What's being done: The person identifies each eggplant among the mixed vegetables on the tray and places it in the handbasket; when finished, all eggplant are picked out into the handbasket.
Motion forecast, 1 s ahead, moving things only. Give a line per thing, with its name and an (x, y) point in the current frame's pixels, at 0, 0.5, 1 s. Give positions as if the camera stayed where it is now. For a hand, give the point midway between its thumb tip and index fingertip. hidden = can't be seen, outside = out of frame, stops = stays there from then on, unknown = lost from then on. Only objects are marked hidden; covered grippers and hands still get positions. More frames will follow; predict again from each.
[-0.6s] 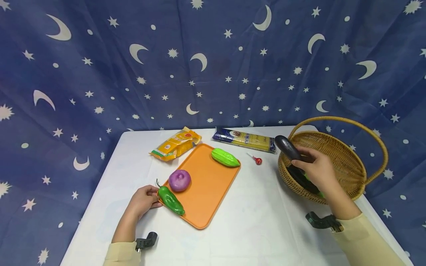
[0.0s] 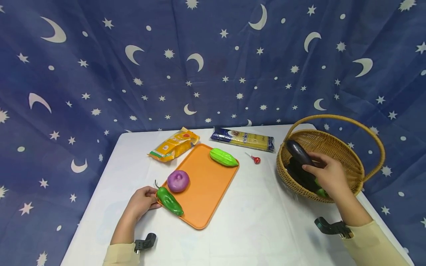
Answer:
dark purple eggplant: (300, 154) (309, 160) (313, 163)
right hand: (304, 159) (314, 164) (318, 166)

